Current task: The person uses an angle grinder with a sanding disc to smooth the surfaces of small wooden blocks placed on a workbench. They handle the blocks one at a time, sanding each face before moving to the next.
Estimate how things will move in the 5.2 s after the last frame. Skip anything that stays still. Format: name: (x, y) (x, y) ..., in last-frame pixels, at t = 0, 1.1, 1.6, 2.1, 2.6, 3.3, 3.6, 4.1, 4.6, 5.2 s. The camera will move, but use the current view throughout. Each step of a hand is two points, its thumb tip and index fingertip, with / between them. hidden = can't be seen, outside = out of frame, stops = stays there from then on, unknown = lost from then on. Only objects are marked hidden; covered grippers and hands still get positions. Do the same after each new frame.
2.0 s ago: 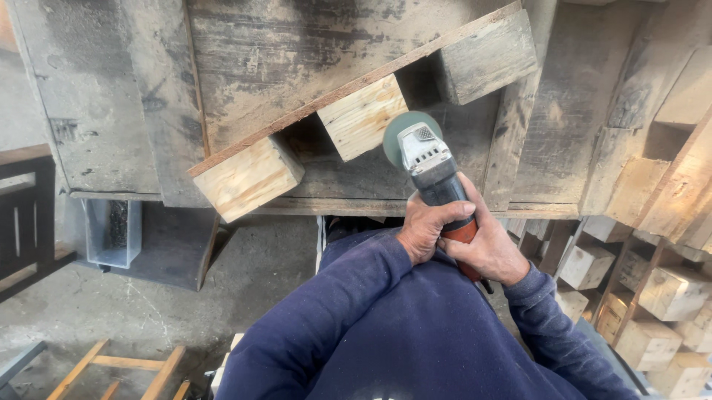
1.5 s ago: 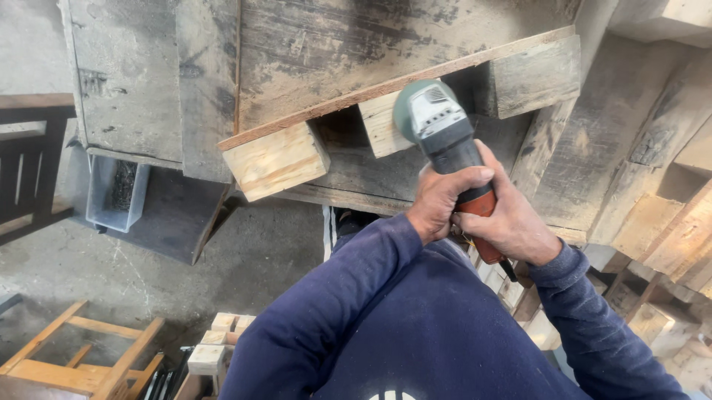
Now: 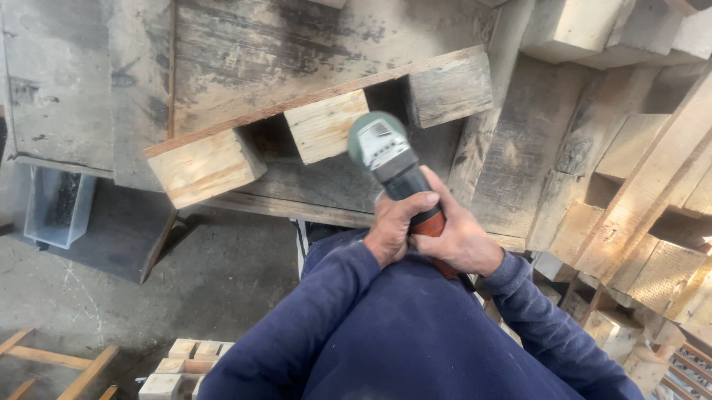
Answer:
angle grinder with green sanding disc: (404, 181) (481, 131) (485, 124) (486, 128) (500, 133) (526, 106) (530, 111) (535, 101) (536, 118) (527, 138)
left hand: (430, 196)/(428, 183) (508, 151)/(499, 141) (515, 139)/(509, 134) (515, 146)/(509, 142) (532, 151)/(524, 142) (560, 125)/(550, 123) (562, 128)/(550, 127) (567, 120)/(555, 120) (565, 134)/(556, 133) (561, 152)/(551, 151)
right hand: (415, 240)/(424, 165) (485, 193)/(502, 121) (489, 185)/(508, 119) (490, 189)/(512, 122) (503, 193)/(527, 122) (525, 169)/(552, 106) (529, 171)/(559, 103) (535, 163)/(559, 102) (535, 173)/(563, 109) (531, 192)/(553, 117)

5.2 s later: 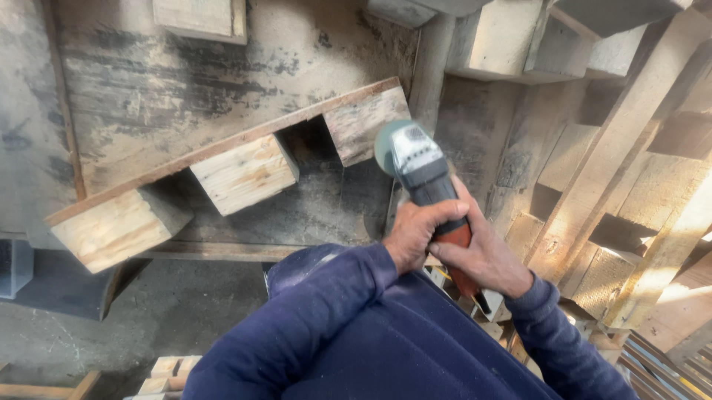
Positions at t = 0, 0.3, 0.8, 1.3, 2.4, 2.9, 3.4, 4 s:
angle grinder with green sanding disc: (431, 188) (424, 182) (399, 186) (403, 195) (423, 216) (451, 206) (391, 210) (433, 197)
left hand: (460, 204)/(460, 194) (451, 196)/(453, 186) (423, 196)/(427, 183) (427, 214)/(428, 197) (447, 236)/(446, 216) (473, 225)/(472, 207) (415, 224)/(419, 209) (457, 214)/(455, 197)
right hand: (433, 247)/(452, 168) (427, 241)/(444, 163) (402, 243)/(420, 163) (404, 255)/(428, 181) (423, 268)/(443, 200) (437, 258)/(468, 189) (400, 266)/(414, 191) (429, 250)/(458, 181)

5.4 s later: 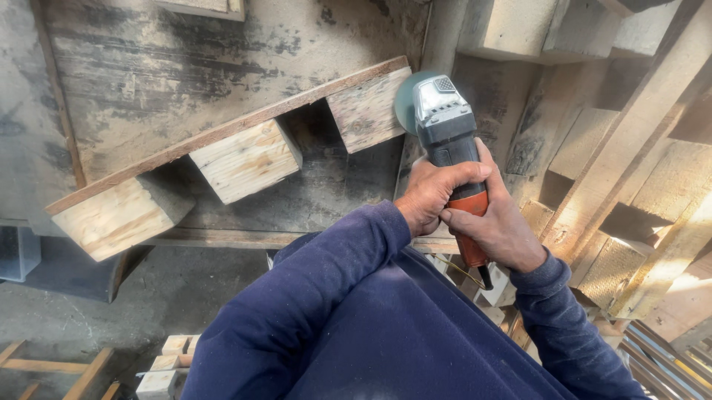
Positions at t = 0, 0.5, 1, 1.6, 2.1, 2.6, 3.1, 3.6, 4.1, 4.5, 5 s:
angle grinder with green sanding disc: (453, 152) (427, 167) (418, 175) (398, 218) (393, 204) (389, 204) (373, 189) (390, 181) (363, 205) (361, 193) (377, 191)
left hand: (480, 172)/(479, 167) (454, 192)/(453, 180) (443, 196)/(444, 182) (422, 231)/(422, 212) (423, 236)/(427, 224) (416, 219)/(417, 201) (399, 210)/(402, 192) (414, 195)/(419, 176) (388, 220)/(391, 201) (389, 211)/(390, 191) (401, 210)/(405, 196)
right hand: (449, 217)/(480, 144) (427, 236)/(453, 162) (415, 239)/(443, 162) (394, 275)/(409, 194) (397, 276)/(414, 195) (388, 267)/(407, 182) (376, 255)/(395, 172) (387, 243)/(411, 161) (370, 268)/(381, 184) (369, 262)/(385, 175) (383, 258)/(400, 178)

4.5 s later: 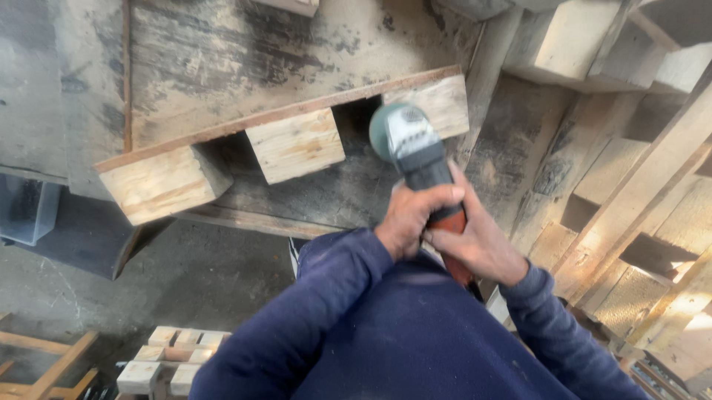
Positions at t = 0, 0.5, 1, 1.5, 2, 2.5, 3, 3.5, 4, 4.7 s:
angle grinder with green sanding disc: (427, 174) (442, 175) (497, 189) (452, 200) (478, 194) (476, 186) (477, 178) (517, 200) (528, 209) (527, 288)
wooden plank with three attached blocks: (294, 137) (294, 137) (294, 137) (294, 137) (294, 137) (294, 137) (294, 137) (294, 137) (294, 137) (274, 138)
left hand: (455, 193)/(451, 178) (467, 194)/(465, 185) (518, 211)/(514, 198) (478, 220)/(474, 203) (505, 215)/(500, 198) (503, 206)/(497, 189) (503, 200)/(498, 181) (541, 234)/(527, 200) (387, 178)/(336, 106) (286, 177)/(316, 76)
right hand: (431, 240)/(452, 160) (443, 239)/(464, 166) (477, 241)/(520, 179) (453, 256)/(473, 181) (472, 246)/(501, 180) (467, 241)/(498, 169) (464, 233)/(498, 163) (491, 232)/(510, 201) (503, 237)/(522, 199) (499, 314)/(509, 279)

